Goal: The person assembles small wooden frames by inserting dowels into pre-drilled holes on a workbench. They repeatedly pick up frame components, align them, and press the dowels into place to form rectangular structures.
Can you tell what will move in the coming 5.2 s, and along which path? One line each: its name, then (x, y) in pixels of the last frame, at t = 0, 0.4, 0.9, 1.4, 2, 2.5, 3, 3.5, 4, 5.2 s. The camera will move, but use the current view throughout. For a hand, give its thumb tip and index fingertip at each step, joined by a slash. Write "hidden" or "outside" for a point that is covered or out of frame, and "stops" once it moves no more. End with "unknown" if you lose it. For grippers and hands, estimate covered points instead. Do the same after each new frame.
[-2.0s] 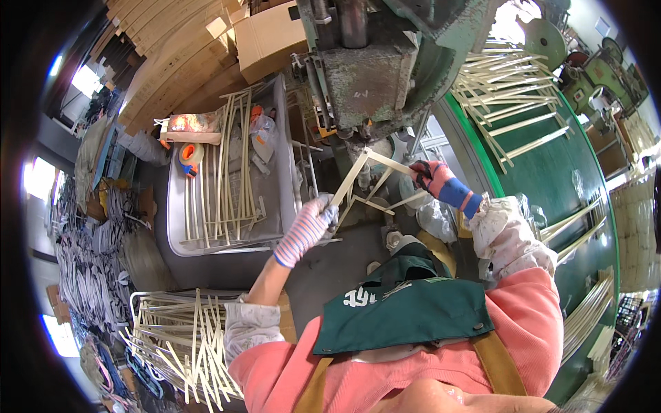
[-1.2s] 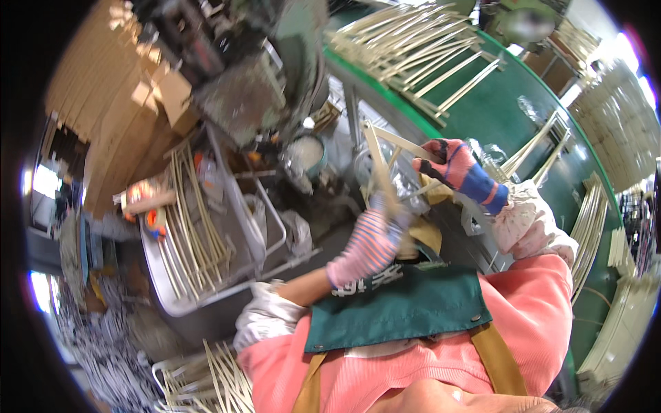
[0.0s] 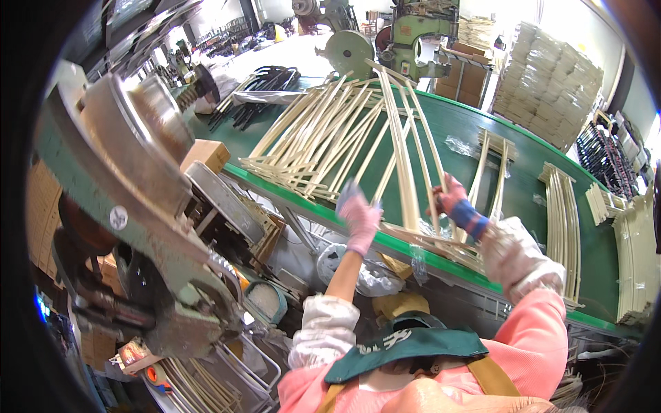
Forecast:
cream hinged folding frame: (415, 165) (386, 155) (384, 160) stops
cream two-rod frame section: (485, 186) (485, 186) (485, 186) (491, 194) (535, 138) (494, 239) (349, 316) (316, 347) (320, 378) outside
cream two-rod frame section: (493, 188) (493, 188) (493, 188) (500, 198) (542, 126) (499, 144) (364, 296) (328, 333) (304, 363) (385, 292)
left hand: (380, 206)/(363, 188) (339, 256)/(327, 247) (379, 232)/(368, 222) (442, 258)/(432, 229) (464, 247)/(446, 219) (536, 239)/(543, 206) (356, 314)/(335, 296) (294, 340)/(303, 325) (284, 360)/(306, 344) outside
right hand: (432, 189)/(437, 180) (389, 171)/(399, 163) (450, 211)/(451, 210) (482, 244)/(486, 243) (577, 163)/(573, 164) (637, 192)/(631, 187) (369, 291)/(364, 291) (345, 340)/(330, 328) (335, 359)/(314, 358) (440, 145)/(435, 145)

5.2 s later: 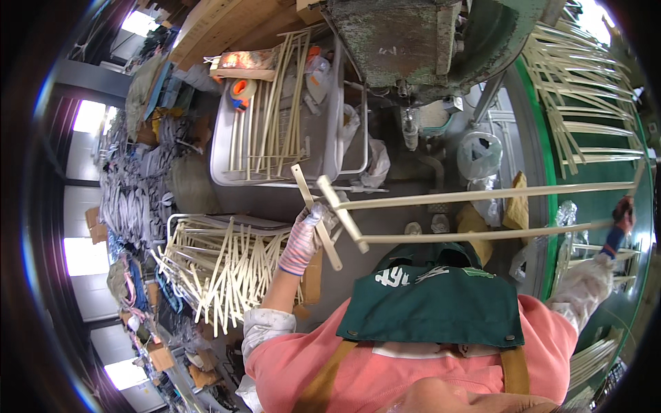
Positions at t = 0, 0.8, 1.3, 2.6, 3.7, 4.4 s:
cream two-rod frame section: (316, 217) (406, 154) (401, 147) (376, 169) (382, 160) (383, 149)
cream two-rod frame section: (485, 214) (439, 150) (437, 161) (422, 168) (432, 167) (435, 152)
left hand: (312, 205)/(325, 199) (419, 123)/(420, 127) (419, 124)/(422, 127) (383, 157)/(381, 160) (393, 151)/(397, 129) (375, 151)/(378, 160)
right hand: (629, 204)/(628, 198) (449, 162)/(446, 156) (429, 121)/(431, 117) (423, 117)/(420, 113) (421, 116)/(421, 109) (445, 146)/(444, 155)

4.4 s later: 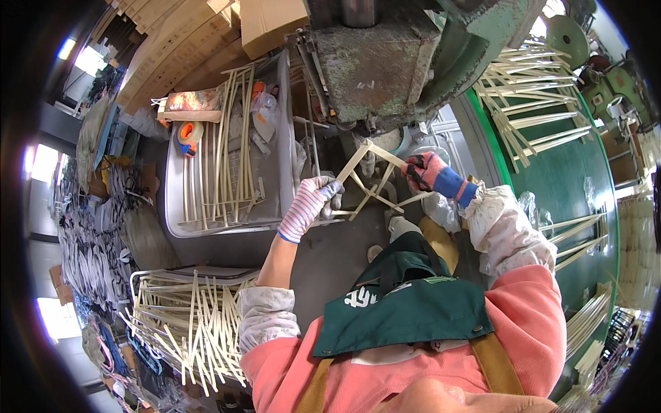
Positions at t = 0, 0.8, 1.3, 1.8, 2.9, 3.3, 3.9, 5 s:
cream two-rod frame section: (346, 181) (341, 170) (281, 240) (346, 264) (369, 201) (361, 203) stops
cream two-rod frame section: (395, 176) (397, 169) (320, 294) (364, 289) (398, 177) (399, 193) (397, 189) (402, 199)
left hand: (339, 184)/(341, 192) (339, 177)/(328, 176) (153, 301)/(157, 298) (261, 341)/(254, 337) (379, 152)/(376, 166) (373, 162)/(372, 170) (374, 155)/(375, 159) (366, 156)/(367, 145)
right hand: (404, 168)/(404, 176) (406, 169)/(403, 176) (442, 186)/(439, 189) (450, 185)/(447, 198) (398, 167)/(390, 158) (376, 144)/(380, 143) (378, 140)/(379, 140) (375, 162)/(369, 145)

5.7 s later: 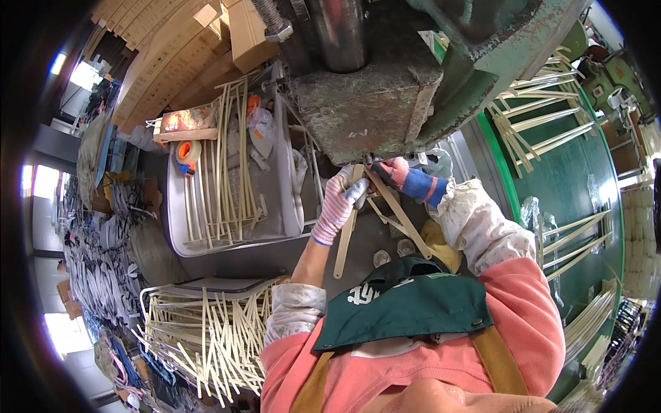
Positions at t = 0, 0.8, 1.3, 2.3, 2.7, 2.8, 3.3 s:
cream two-rod frame section: (348, 219) (348, 219) (348, 203) (344, 248) (403, 238) (473, 263) (593, 294)
cream two-rod frame section: (398, 212) (394, 213) (398, 192) (427, 233) (457, 222) (485, 235) (580, 325)
left hand: (365, 180)/(370, 179) (370, 180)/(374, 168) (337, 216)/(339, 225) (331, 267)/(320, 249) (411, 265)/(400, 254) (480, 303)/(479, 265) (591, 307)/(598, 293)
right hand: (373, 166)/(369, 172) (383, 200)/(380, 168) (410, 188)/(412, 197) (452, 241)/(451, 233) (471, 227)/(479, 219) (499, 242)/(496, 230) unknown

